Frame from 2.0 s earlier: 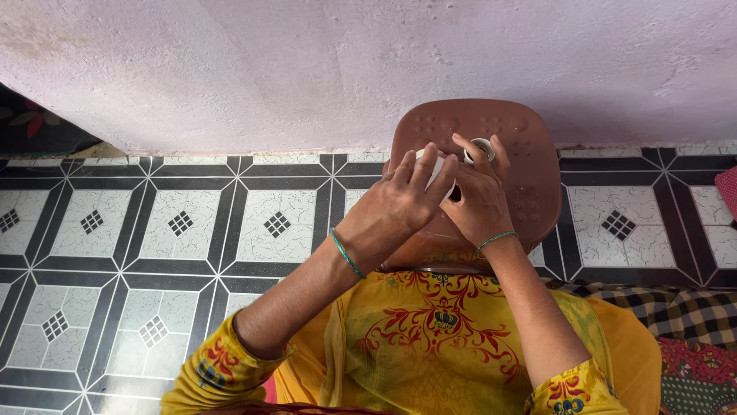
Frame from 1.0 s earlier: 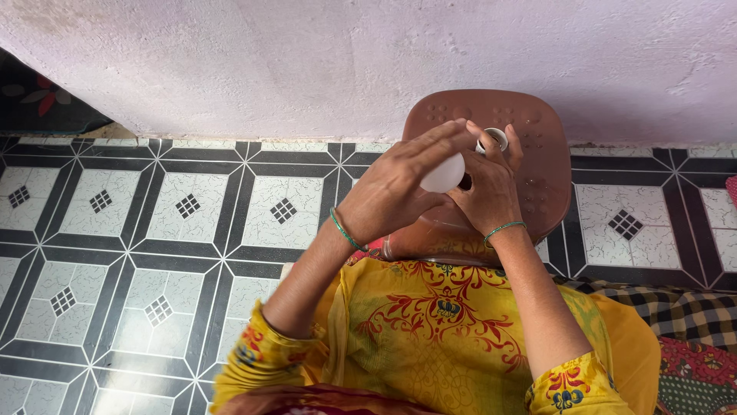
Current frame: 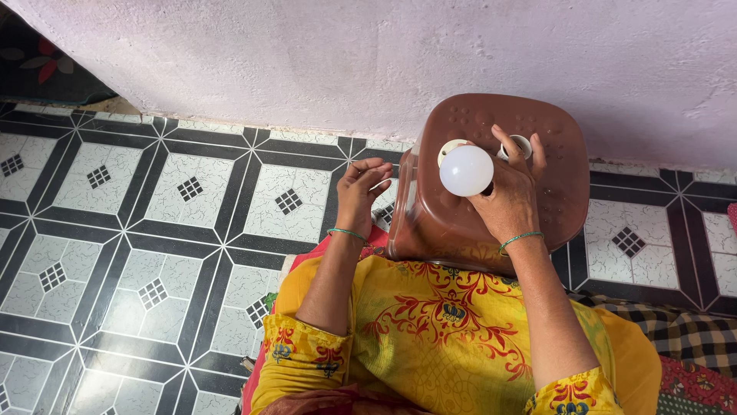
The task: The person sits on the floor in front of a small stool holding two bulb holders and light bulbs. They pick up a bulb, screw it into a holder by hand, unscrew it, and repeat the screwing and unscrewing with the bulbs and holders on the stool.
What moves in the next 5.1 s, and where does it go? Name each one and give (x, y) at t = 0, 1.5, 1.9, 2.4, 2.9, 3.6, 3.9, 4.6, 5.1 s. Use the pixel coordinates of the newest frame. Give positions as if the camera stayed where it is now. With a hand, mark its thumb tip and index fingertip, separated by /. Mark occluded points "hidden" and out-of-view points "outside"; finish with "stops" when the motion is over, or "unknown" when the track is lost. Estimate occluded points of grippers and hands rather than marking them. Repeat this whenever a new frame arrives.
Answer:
small light bulb with cream neck: (466, 171) (459, 170) (377, 137) (340, 196) (347, 195) stops
large white light bulb: (351, 234) (351, 234) (351, 234) (351, 234) (352, 233) (388, 176) (441, 181) (472, 170) (482, 164)
left hand: (379, 165)/(378, 159) (477, 196)/(470, 144) (381, 155)/(354, 125) (355, 202)/(344, 180) (370, 238)/(349, 213) (372, 217)/(374, 160) (399, 216)/(417, 155) (404, 191)/(450, 169) (415, 198)/(455, 171)
right hand: (461, 178)/(464, 166) (476, 185)/(465, 147) (455, 187)/(462, 152) (462, 194)/(467, 158) (463, 196)/(468, 157) (446, 185)/(453, 150) (432, 184)/(441, 147) (424, 182)/(434, 146) (428, 190)/(440, 155)

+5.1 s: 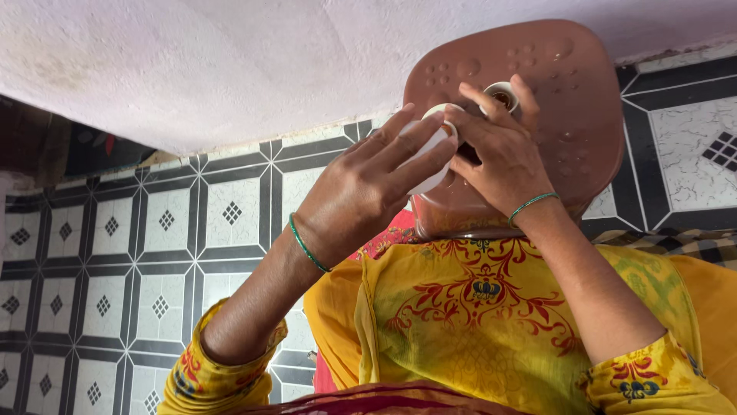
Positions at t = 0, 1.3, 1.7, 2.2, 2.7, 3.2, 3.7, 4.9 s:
small light bulb with cream neck: (351, 189) (351, 189) (351, 189) (351, 189) (351, 189) (351, 189) (351, 189) (361, 143)
large white light bulb: (424, 157) (432, 160) (431, 153) (430, 160) (432, 157) (350, 180) (370, 220) (377, 221)
left hand: (412, 180)/(444, 141) (441, 192)/(473, 145) (459, 193)/(402, 103) (486, 184)/(445, 111) (475, 180)/(460, 111) (375, 211)/(349, 153) (380, 219)/(365, 199) (378, 169)/(351, 115)
right hand: (441, 157)/(443, 116) (447, 153)/(444, 109) (452, 147)/(449, 103) (477, 132)/(470, 114) (474, 134)/(467, 101) (467, 137)/(467, 99) (475, 143)/(471, 105) (462, 147)/(458, 106)

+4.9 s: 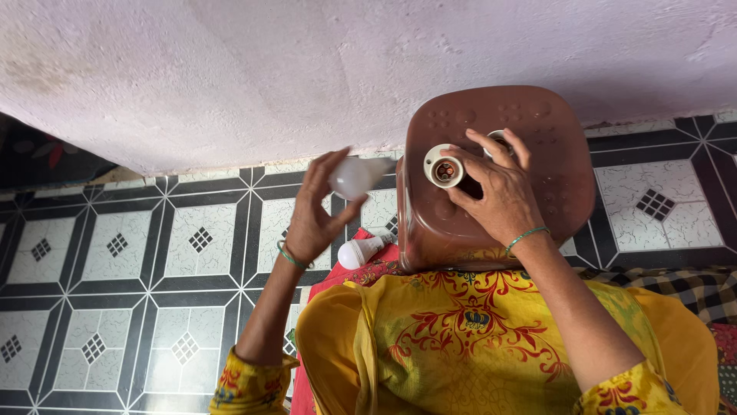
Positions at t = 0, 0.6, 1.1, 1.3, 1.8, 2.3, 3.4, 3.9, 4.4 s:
small light bulb with cream neck: (358, 175) (434, 175) (439, 173) (444, 177) (448, 183) (449, 177) (458, 179) (460, 185) (451, 183)
left hand: (369, 201)/(348, 149) (432, 209)/(437, 146) (431, 208)/(448, 144) (434, 211)/(458, 153) (427, 197)/(479, 176) (462, 225)/(455, 135) (486, 219)/(461, 133) (475, 216)/(489, 161) (468, 219)/(462, 151)
right hand: (445, 187)/(444, 151) (437, 187)/(442, 149) (432, 188)/(437, 149) (431, 188)/(439, 157) (436, 190)/(443, 171) (444, 184)/(445, 152) (458, 173)/(460, 151) (460, 180)/(466, 160) (457, 179)/(459, 152)

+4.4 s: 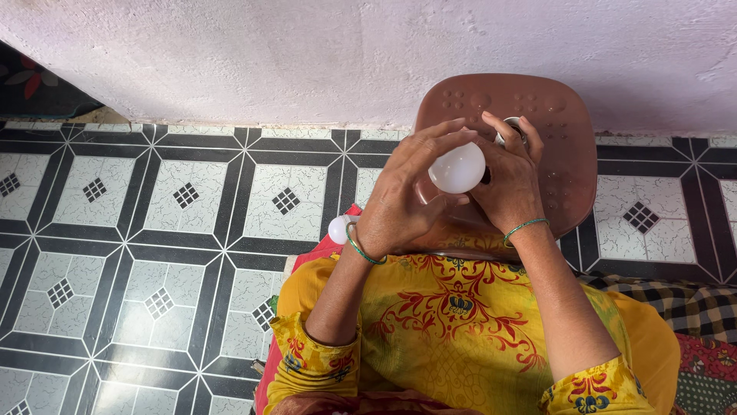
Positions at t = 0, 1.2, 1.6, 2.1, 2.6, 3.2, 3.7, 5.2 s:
small light bulb with cream neck: (457, 166) (464, 161) (462, 169) (456, 176) (336, 188) (344, 197) hidden (358, 213)
large white light bulb: (342, 229) (342, 229) (342, 229) (342, 229) (342, 229) (342, 229) (336, 200) (437, 157)
left hand: (466, 206)/(473, 135) (460, 197)/(489, 135) (454, 203)/(490, 145) (461, 207)/(476, 141) (351, 185)/(328, 167) (356, 201)/(334, 179) (348, 215)/(336, 175) (426, 190)/(460, 131)
right hand: (458, 167)/(463, 140) (454, 169)/(463, 152) (455, 164)/(458, 147) (449, 166)/(449, 135) (458, 175)/(462, 136) (465, 177)/(464, 136) (451, 175)/(454, 137) (435, 169)/(443, 129)

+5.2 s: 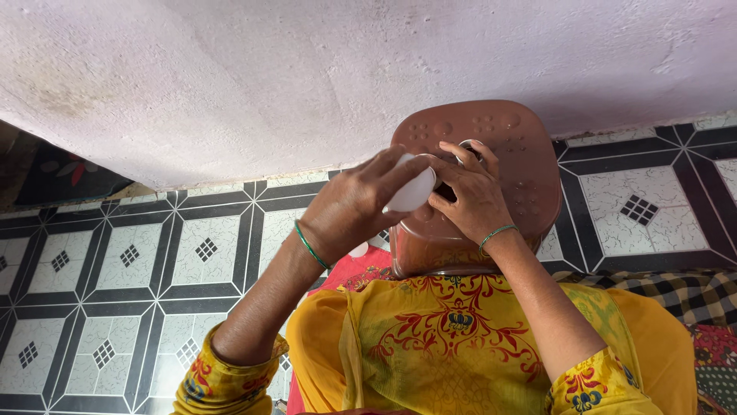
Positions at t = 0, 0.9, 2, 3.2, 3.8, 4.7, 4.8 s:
large white light bulb: (409, 184) (413, 184) (423, 184) (435, 179) (468, 172) (470, 180) (473, 179)
left hand: (411, 215)/(427, 158) (409, 212)/(436, 164) (464, 211)/(409, 151) (456, 210)/(410, 145) (457, 183)/(443, 153) (467, 181)/(451, 150) (465, 179)/(449, 148)
right hand: (424, 193)/(423, 156) (420, 194)/(420, 159) (437, 182)/(431, 157) (439, 189)/(443, 170) (455, 197)/(458, 145) (496, 212)/(443, 170) (500, 214)/(444, 170)

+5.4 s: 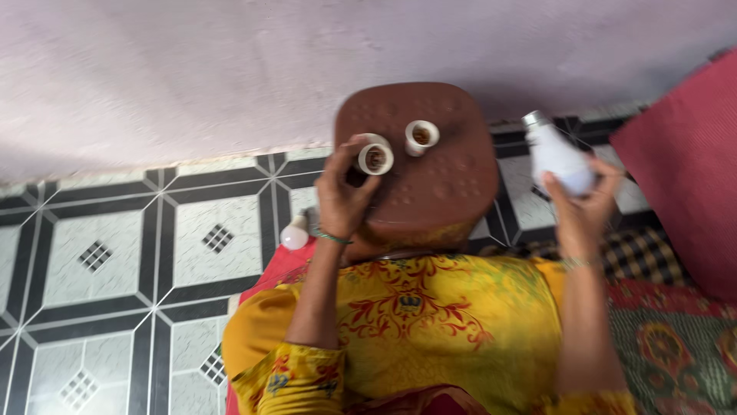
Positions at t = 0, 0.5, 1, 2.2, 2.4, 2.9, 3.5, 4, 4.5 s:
small light bulb with cream neck: (296, 233) (296, 233) (296, 233) (292, 228) (329, 248) (482, 192) (425, 157) (428, 147) (415, 150)
large white light bulb: (557, 158) (493, 207) (492, 215) hidden hidden (480, 228) stops
left hand: (379, 173)/(363, 143) (366, 177)/(353, 149) (376, 174)/(364, 146) (418, 164)/(413, 133) (410, 167)/(405, 134) (401, 171)/(389, 134) (412, 167)/(398, 128) (432, 154)/(425, 119) (418, 158)/(408, 126)
right hand: (543, 170)/(591, 154) (472, 208)/(513, 197) (468, 223)/(504, 199) (300, 241)/(270, 223) (335, 260)/(328, 231) (485, 220)/(514, 164) (434, 185)/(443, 127) (434, 161)/(442, 122) (400, 158)/(423, 91)

